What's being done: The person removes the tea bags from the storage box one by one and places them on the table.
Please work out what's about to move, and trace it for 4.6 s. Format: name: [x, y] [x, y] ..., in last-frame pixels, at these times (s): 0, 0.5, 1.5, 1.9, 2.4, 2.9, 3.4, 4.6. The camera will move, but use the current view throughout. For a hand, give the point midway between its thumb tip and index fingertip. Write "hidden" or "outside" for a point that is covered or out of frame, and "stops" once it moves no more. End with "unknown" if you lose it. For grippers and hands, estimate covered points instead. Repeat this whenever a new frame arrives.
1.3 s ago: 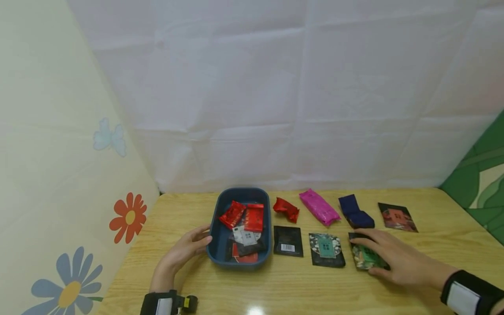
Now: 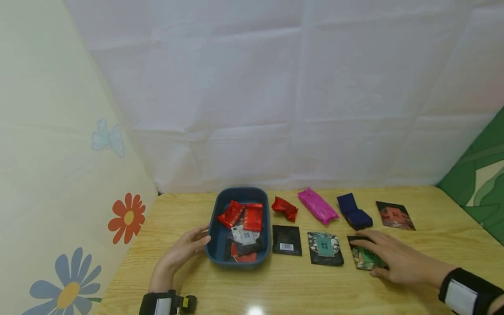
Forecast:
right hand: [369, 259] [364, 259] [305, 248] [278, 241] [260, 230] [257, 225] [259, 223] [259, 229]

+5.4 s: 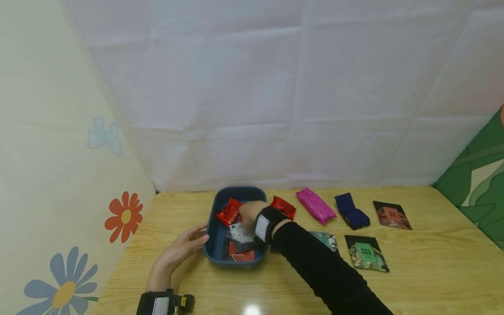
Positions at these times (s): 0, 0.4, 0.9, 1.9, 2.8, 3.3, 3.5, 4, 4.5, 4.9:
long flat red tea packet: hidden hidden hidden [248, 230] [289, 246] [314, 243] [326, 244] [359, 246] [382, 247] [398, 247]
right hand: [259, 228] [258, 223] [257, 219] [258, 231] [300, 243] [320, 240] [332, 239] [362, 243] [388, 248] [402, 244]

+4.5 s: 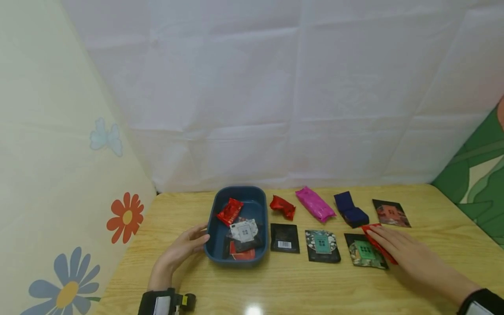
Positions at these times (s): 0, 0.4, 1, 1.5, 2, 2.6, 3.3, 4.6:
long flat red tea packet: [380, 244] [396, 244] [403, 248] [404, 250] [406, 253] stops
right hand: [387, 245] [401, 241] [412, 245] [408, 252] [405, 256] [406, 252] [377, 255] [291, 277]

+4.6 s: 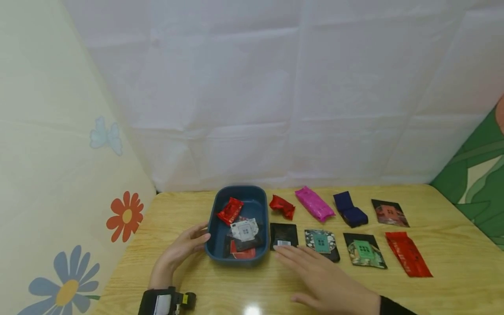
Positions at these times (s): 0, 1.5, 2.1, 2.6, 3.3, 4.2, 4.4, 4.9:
crinkled red tea packet: [231, 211] [231, 211] [231, 211] [231, 211] [231, 211] [222, 207] stops
right hand: [291, 276] [231, 235] [228, 213] [227, 203] [232, 201] [234, 222] [235, 220] [236, 211]

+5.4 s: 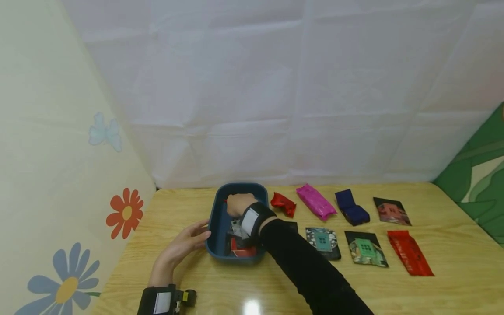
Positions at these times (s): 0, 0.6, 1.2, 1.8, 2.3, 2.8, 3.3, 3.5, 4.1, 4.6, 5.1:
crinkled red tea packet: [225, 201] [227, 208] [228, 221] [236, 235] [256, 257] [277, 280] [287, 281] [286, 279] [285, 279] [286, 280] [291, 285]
right hand: [239, 206] [239, 213] [237, 223] [246, 240] [264, 262] [284, 300] [294, 303] [293, 299] [291, 295] [292, 296] [286, 301]

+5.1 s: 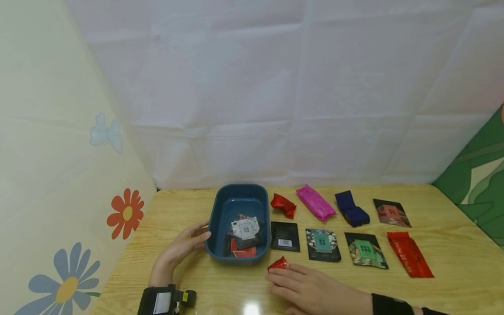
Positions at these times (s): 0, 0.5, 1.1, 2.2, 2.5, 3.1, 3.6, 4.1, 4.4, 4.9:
white and black tea packet: [247, 232] [247, 232] [247, 232] [247, 232] [247, 232] [237, 234] [237, 236] [236, 235] [234, 235] [232, 248]
right hand: [286, 301] [272, 281] [250, 258] [246, 239] [247, 239] [248, 241] [246, 236] [247, 231] [244, 231] [243, 246]

